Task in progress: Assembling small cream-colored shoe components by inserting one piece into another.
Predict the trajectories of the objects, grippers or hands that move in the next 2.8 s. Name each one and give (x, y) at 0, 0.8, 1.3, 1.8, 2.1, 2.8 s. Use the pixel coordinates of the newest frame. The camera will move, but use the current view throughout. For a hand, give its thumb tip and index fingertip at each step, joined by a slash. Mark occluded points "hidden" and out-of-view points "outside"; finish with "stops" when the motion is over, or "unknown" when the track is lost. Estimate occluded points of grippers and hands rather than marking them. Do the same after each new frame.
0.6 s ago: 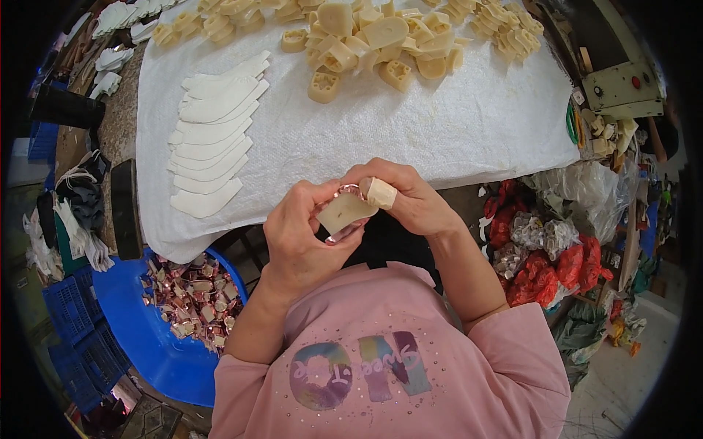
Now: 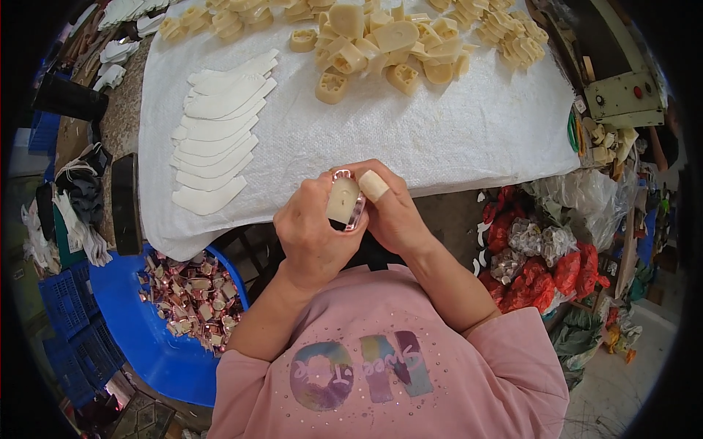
cream heel block with metallic pink wrap: (345, 201) (324, 198) (170, 288) hidden hidden hidden
curved white strip: (209, 200) (209, 200) (209, 200) (201, 210) (220, 217) (300, 170)
left hand: (359, 199)/(331, 181) (336, 197)/(312, 168) (178, 280)/(154, 276) (178, 218)/(171, 191) (204, 195)/(211, 173) (283, 166)/(312, 154)
right hand: (368, 173)/(338, 175) (347, 177)/(328, 163) (281, 183)/(264, 165) (235, 218)/(221, 206) (259, 217)/(246, 213) (373, 142)/(368, 121)

